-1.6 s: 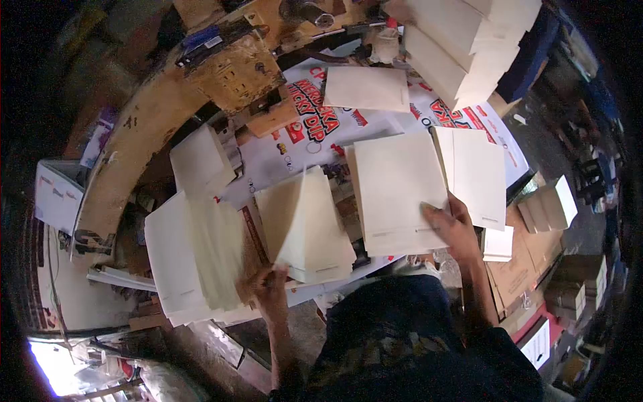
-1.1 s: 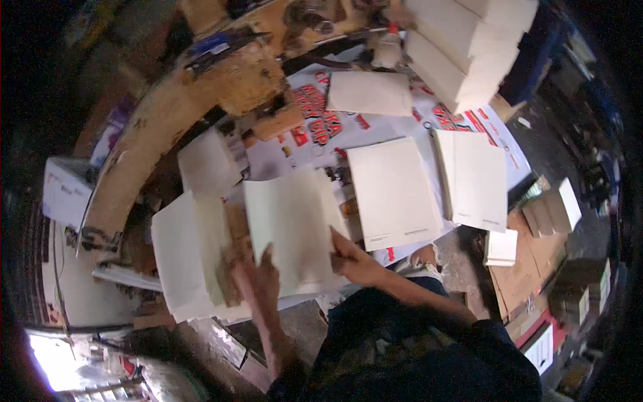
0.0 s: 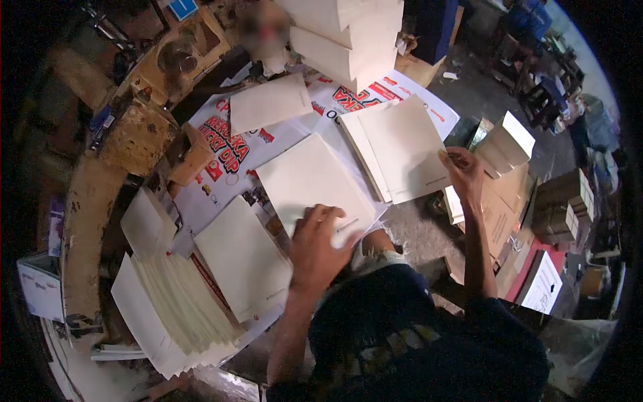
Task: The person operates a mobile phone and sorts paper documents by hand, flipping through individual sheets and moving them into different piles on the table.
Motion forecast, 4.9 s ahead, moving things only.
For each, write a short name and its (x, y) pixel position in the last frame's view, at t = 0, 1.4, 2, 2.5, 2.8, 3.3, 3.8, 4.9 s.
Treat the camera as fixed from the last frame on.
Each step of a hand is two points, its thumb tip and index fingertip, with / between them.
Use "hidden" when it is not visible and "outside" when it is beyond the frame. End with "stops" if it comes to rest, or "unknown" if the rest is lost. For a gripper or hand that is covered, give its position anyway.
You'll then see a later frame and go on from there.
folded cream paper booklet: (404, 149) (322, 200) (237, 271) (391, 162) (504, 126) (477, 121) (404, 158) (323, 192)
folded cream paper sheet: hidden hidden hidden (249, 256) (249, 256) (249, 256) (249, 256) (236, 253)
left hand: (343, 227)/(335, 215) (252, 299)/(245, 298) (220, 293)/(202, 286) (362, 176)/(347, 155) (422, 171)/(417, 162) (419, 167)/(408, 173) (361, 228)/(344, 215) (267, 293)/(256, 290)
right hand: (443, 151)/(446, 151) (355, 211)/(360, 181) (282, 275)/(262, 246) (433, 186)/(426, 174) (524, 156)/(525, 143) (502, 141)/(498, 130) (444, 146)/(435, 148) (357, 189)/(359, 179)

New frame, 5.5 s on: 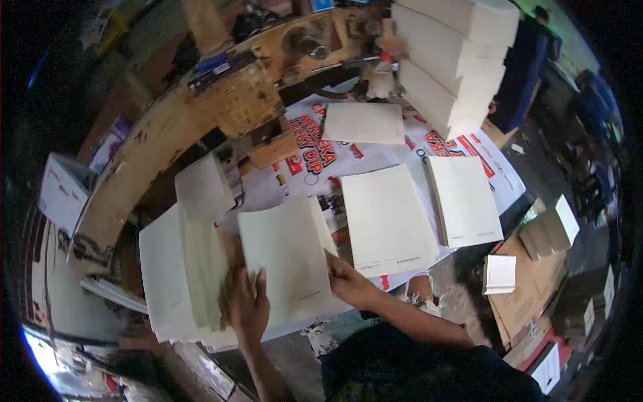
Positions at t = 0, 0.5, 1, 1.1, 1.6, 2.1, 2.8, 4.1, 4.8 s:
folded cream paper booklet: (464, 199) (469, 194) (468, 203) (471, 202) (471, 196) (391, 222) (316, 247) (550, 204) (475, 213)
folded cream paper sheet: hidden (302, 254) (302, 254) (302, 254) (302, 254) (302, 254) (276, 259) hidden hidden
left hand: (263, 270)/(242, 260) (121, 285)/(114, 278) (361, 257)/(358, 243) (414, 259)/(412, 244) (393, 239)/(388, 247) (341, 301)/(326, 285) (242, 288)/(237, 272) (490, 218)/(484, 216) (430, 251)/(421, 242)
right hand: (320, 276)/(316, 246) (468, 217)/(485, 197) (498, 214)/(503, 210) (500, 216)/(505, 208) (502, 217)/(502, 204) (438, 222)/(444, 219) (347, 271)/(353, 244) (569, 227)/(569, 217) (509, 216)/(503, 210)

